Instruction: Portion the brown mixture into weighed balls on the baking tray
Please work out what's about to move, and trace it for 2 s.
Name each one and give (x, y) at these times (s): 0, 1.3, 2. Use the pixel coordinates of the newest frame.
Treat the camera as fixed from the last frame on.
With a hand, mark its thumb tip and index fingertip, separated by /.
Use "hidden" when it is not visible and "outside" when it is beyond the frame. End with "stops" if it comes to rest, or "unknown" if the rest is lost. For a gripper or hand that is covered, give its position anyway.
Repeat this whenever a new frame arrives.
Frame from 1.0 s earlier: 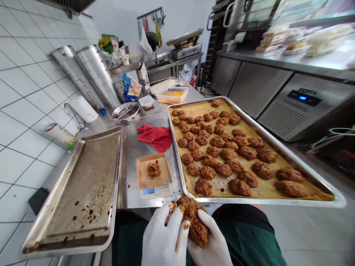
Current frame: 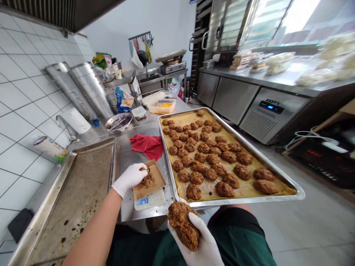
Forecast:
small ball of brown mixture: (144, 176) (143, 199) (139, 205)
left hand: (147, 175)/(150, 174) (146, 188)/(147, 184) (153, 197)/(150, 192)

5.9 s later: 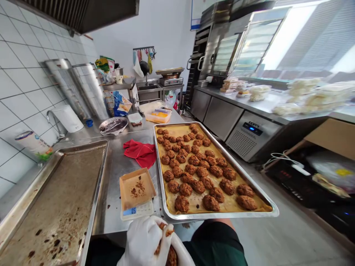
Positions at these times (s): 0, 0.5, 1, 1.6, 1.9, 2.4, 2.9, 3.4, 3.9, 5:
large lump of brown mixture: (169, 251) (167, 236) (174, 245) (178, 239) (170, 235) (161, 245) (170, 240) (174, 244) stops
small ball of brown mixture: hidden hidden (137, 218) (137, 185) stops
left hand: (166, 230)/(167, 240) (159, 224)/(161, 214) (143, 202)/(141, 215) (134, 198)/(135, 191) (136, 220)/(137, 210) (146, 239)/(153, 227) (146, 208)/(151, 207) (159, 239)/(169, 229) (144, 221)/(147, 218) (157, 242)/(167, 232)
right hand: (165, 226)/(160, 227) (164, 228)/(162, 216) (176, 228)/(166, 222) (181, 224)/(173, 217) (180, 216)/(168, 209) (163, 232)/(154, 221) (171, 227)/(164, 215) (175, 237)/(166, 217) (173, 230)/(169, 224) (177, 237)/(168, 223)

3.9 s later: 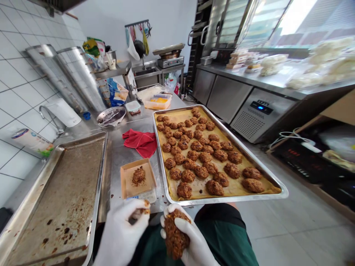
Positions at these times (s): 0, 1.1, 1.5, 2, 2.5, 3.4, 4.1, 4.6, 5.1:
large lump of brown mixture: (176, 233) (175, 233) (171, 238) (174, 237) (179, 242) (183, 235) stops
small ball of brown mixture: (139, 176) (139, 176) (139, 176) (139, 176) (139, 176) (139, 176) (141, 174) (136, 174) (132, 186)
left hand: (145, 211)/(148, 209) (160, 230)/(170, 221) (156, 233)/(166, 225) (155, 229)/(164, 223) (150, 216)/(154, 214) (120, 171)/(126, 168) (142, 176)/(148, 168) (139, 165)/(143, 167) (141, 180)/(139, 172)
right hand: (176, 219)/(171, 213) (179, 226)/(171, 212) (176, 231)/(168, 218) (175, 232)/(168, 217) (178, 233)/(172, 221) (185, 224)/(176, 213) stops

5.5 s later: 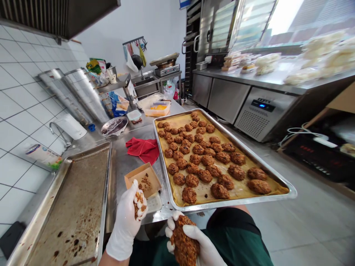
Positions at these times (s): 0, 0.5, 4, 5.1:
left hand: (138, 184)/(140, 193) (140, 188)/(147, 200) unknown
right hand: (185, 228)/(178, 219) (188, 226)/(181, 219) (177, 243)/(172, 229) (181, 212)/(170, 206)

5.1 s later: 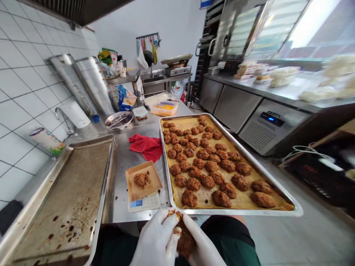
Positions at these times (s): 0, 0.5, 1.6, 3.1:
left hand: (172, 229)/(180, 217) (172, 236)/(183, 230) (136, 178)/(140, 178) (143, 184)/(147, 179)
right hand: (184, 214)/(173, 207) (177, 224)/(168, 213) (184, 220)/(174, 215) (185, 217)/(178, 213)

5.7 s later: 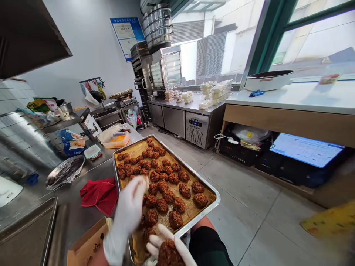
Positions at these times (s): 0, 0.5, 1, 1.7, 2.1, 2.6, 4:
left hand: (146, 185)/(151, 182) (144, 265)/(138, 244) outside outside outside outside outside

